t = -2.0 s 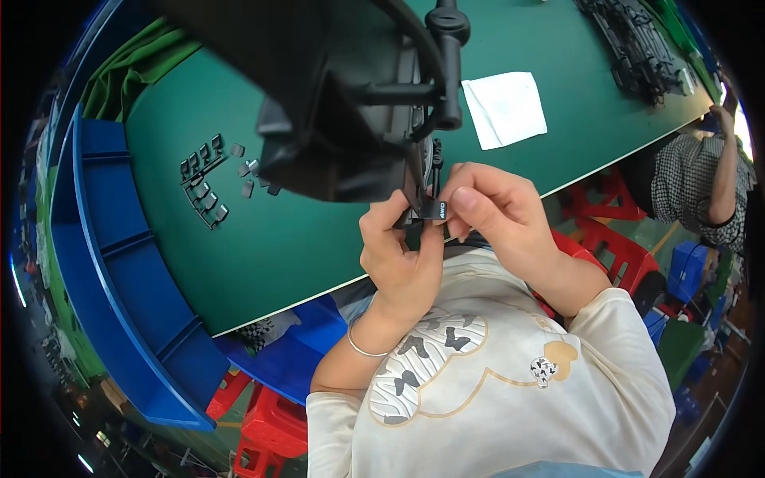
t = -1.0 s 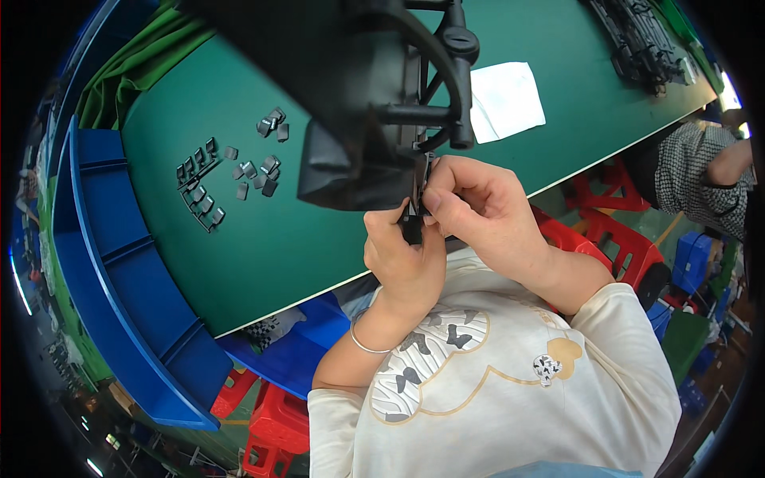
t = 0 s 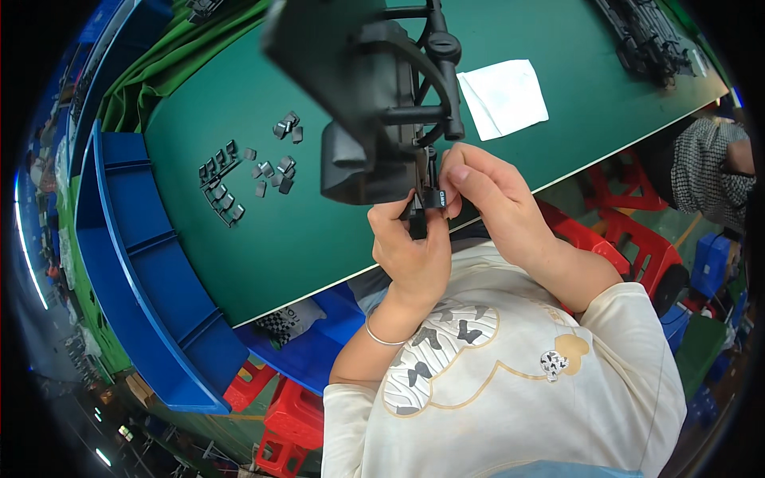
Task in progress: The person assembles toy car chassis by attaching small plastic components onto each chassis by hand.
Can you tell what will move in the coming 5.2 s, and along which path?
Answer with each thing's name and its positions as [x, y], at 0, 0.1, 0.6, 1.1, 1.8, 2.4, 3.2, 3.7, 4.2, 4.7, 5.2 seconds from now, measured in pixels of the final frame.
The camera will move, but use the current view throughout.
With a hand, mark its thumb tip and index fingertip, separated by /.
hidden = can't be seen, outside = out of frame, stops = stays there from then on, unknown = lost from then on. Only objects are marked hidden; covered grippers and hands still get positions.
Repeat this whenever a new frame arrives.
black toy car chassis: [385, 125] [380, 125] [332, 139] [419, 73] [649, 24] stops
black toy car chassis: hidden hidden hidden outside outside outside [273, 229] [276, 181] [312, 170] [305, 180] [331, 193]
small black plastic mud flap: [436, 198] [437, 199] [418, 205] hidden hidden hidden hidden hidden hidden hidden hidden
small black plastic mud flap: hidden hidden hidden hidden hidden hidden hidden hidden [437, 149] [451, 172] hidden
left hand: [432, 201]/[404, 185] [432, 203]/[403, 188] [425, 201]/[383, 189] [472, 218]/[419, 164] [414, 220]/[417, 206] [368, 231]/[362, 223] [240, 262]/[296, 190] [282, 215]/[288, 187] [331, 205]/[308, 169] [335, 210]/[301, 175] [323, 197]/[310, 161]
right hand: [456, 165]/[455, 195] [456, 169]/[456, 197] [464, 180]/[452, 175] [475, 192]/[511, 95] outside outside [296, 124]/[280, 120] [294, 90]/[300, 85] [442, 147]/[429, 134] [457, 169]/[455, 160] [463, 236]/[464, 228]

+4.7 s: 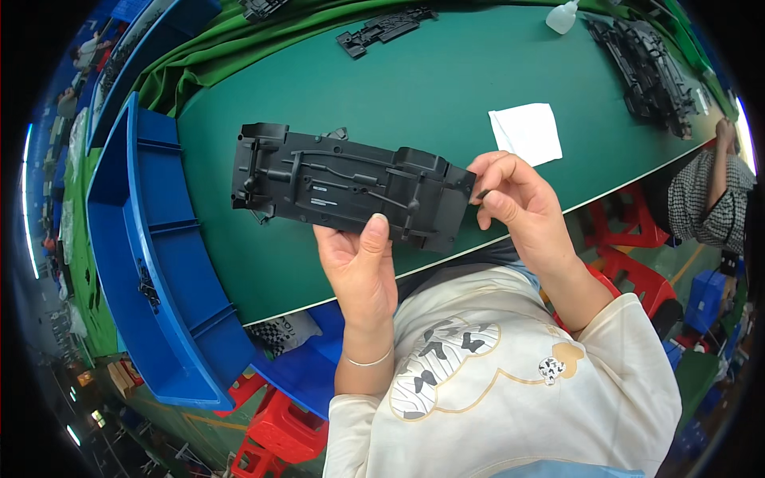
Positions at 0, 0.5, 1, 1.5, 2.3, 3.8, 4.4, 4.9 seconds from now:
black toy car chassis: [353, 186] [378, 201] [396, 211] [518, 280] [391, 188] hidden [391, 190] [367, 196]
small black plastic mud flap: [483, 195] hidden hidden hidden [533, 122] [527, 129] [541, 116] [470, 242]
left hand: [380, 217]/[349, 181] [374, 202]/[361, 170] [360, 218]/[381, 158] [431, 296]/[484, 270] [343, 213]/[416, 180] unknown
right hand: [488, 193]/[487, 185] [485, 252]/[487, 245] [508, 264]/[512, 255] [585, 203]/[589, 185] [543, 124]/[539, 116] [540, 131]/[542, 123] [554, 124]/[552, 114] [477, 247]/[477, 242]

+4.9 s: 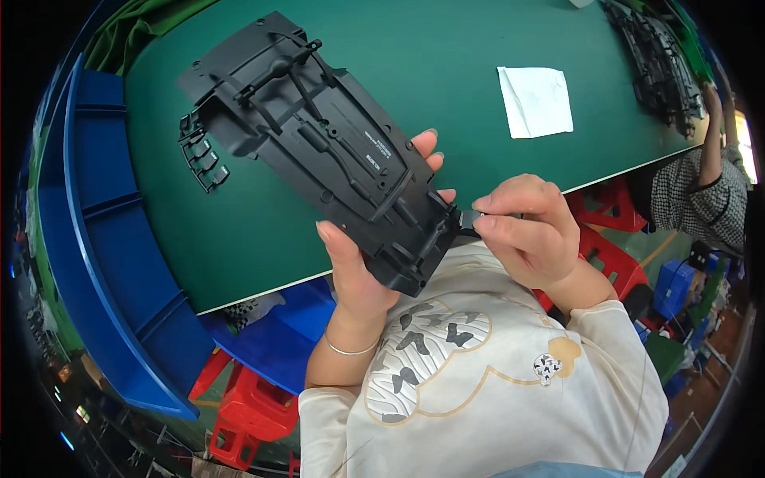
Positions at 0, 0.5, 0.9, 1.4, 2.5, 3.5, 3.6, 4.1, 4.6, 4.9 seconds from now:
black toy car chassis: [341, 155] [362, 171] [367, 174] [368, 175] [373, 182] [359, 231] [358, 234] [379, 242] [204, 229] [227, 207]
small black plastic mud flap: [470, 219] [468, 205] [462, 197] [459, 195] [457, 196] [451, 200] [451, 200] [444, 201] hidden hidden
left hand: [302, 224]/[383, 128] [381, 278]/[401, 142] [385, 279]/[398, 143] [390, 285]/[395, 140] [413, 296]/[402, 144] [369, 346]/[376, 163] [425, 324]/[396, 154] [424, 306]/[398, 149] [200, 307]/[211, 197] [225, 299]/[249, 182]
right hand: [476, 224]/[482, 221] [476, 215]/[479, 209] [475, 209]/[475, 195] [475, 206]/[474, 194] [472, 220]/[473, 199] [472, 194]/[465, 214] [466, 192]/[464, 213] [458, 198]/[454, 215] [357, 82]/[352, 67] [314, 76]/[308, 66]

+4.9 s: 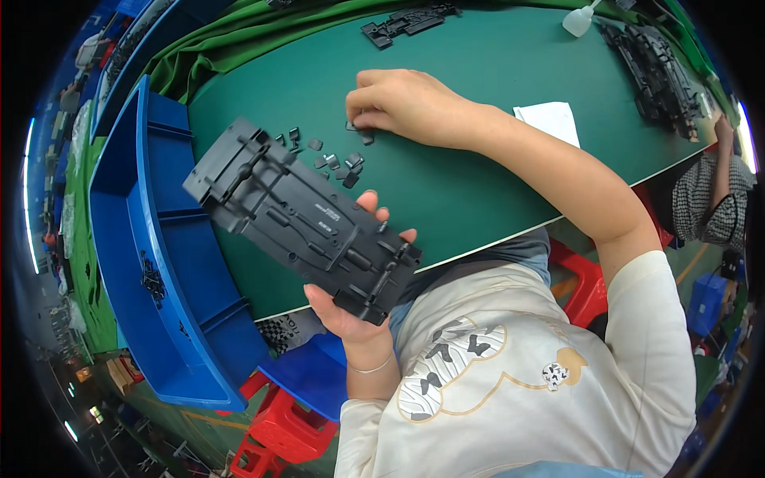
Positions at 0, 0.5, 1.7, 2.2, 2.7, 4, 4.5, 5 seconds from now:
black toy car chassis: [302, 221] [397, 175] hidden hidden hidden [383, 177] [388, 169] [390, 168]
small black plastic mud flap: [355, 124] [479, 109] [532, 135] [551, 114] [548, 121] [463, 259] [516, 217] [523, 201]
left hand: [297, 293]/[318, 204] [374, 236]/[430, 170] unknown
right hand: [366, 121]/[360, 113] [488, 106]/[479, 112] [539, 133]/[531, 128] [561, 121]/[559, 112] [557, 123]/[557, 117] [486, 268]/[485, 264] [518, 232]/[528, 206] [537, 203]/[538, 186]

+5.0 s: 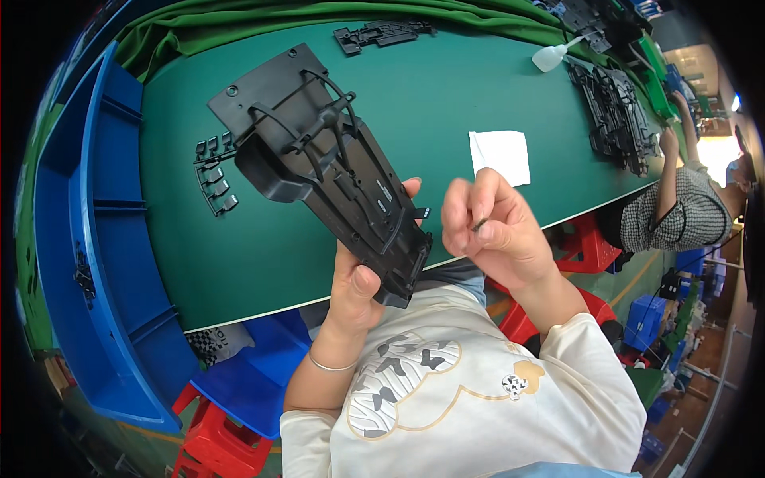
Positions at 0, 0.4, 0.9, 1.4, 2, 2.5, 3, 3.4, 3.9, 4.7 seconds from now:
small black plastic mud flap: [479, 225] [509, 163] [503, 160] [508, 156] [537, 184] [502, 156] [497, 155] [525, 160] [470, 239] [405, 280]
right hand: [491, 227]/[493, 210] [522, 168]/[525, 163] [517, 166]/[519, 162] [520, 165]/[523, 161] [545, 189]/[541, 177] [516, 163]/[518, 157] [513, 159]/[514, 153] [527, 163]/[532, 156] [479, 240]/[487, 226] [422, 294]/[417, 295]

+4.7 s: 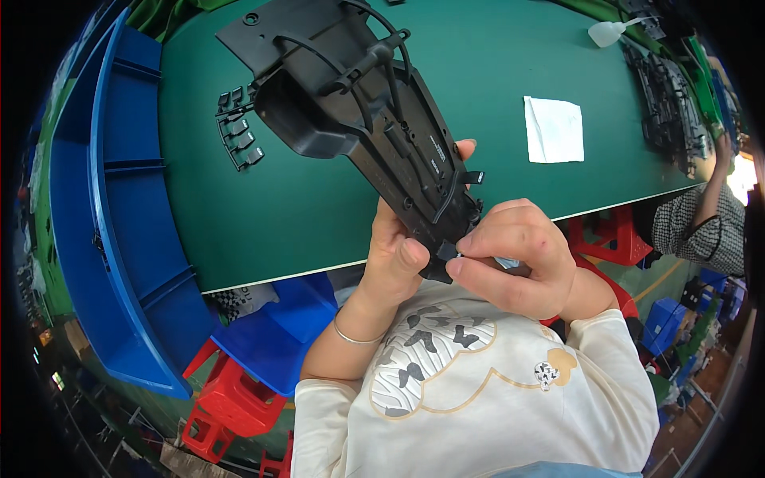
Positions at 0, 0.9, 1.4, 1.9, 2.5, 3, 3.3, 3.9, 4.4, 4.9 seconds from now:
black toy car chassis: [382, 137] [389, 136] [392, 136] [387, 145] [380, 179] [383, 177] [382, 170] [491, 24] [625, 81] [700, 115]
left hand: [415, 249]/[436, 139] [419, 253]/[442, 142] [426, 261]/[448, 145] [429, 265]/[430, 140] [456, 287]/[429, 149] [463, 284]/[426, 149] [453, 274]/[425, 148] [617, 282]/[533, 45] [662, 228]/[647, 93] [337, 157]/[325, 113]
right hand: [463, 269]/[459, 270] [468, 269]/[469, 268] [463, 266]/[457, 269] [489, 266]/[493, 252] [465, 267]/[469, 279] [465, 271]/[478, 283] [458, 267]/[474, 278] [522, 284]/[605, 143] [602, 239]/[640, 145] [687, 150]/[716, 165]

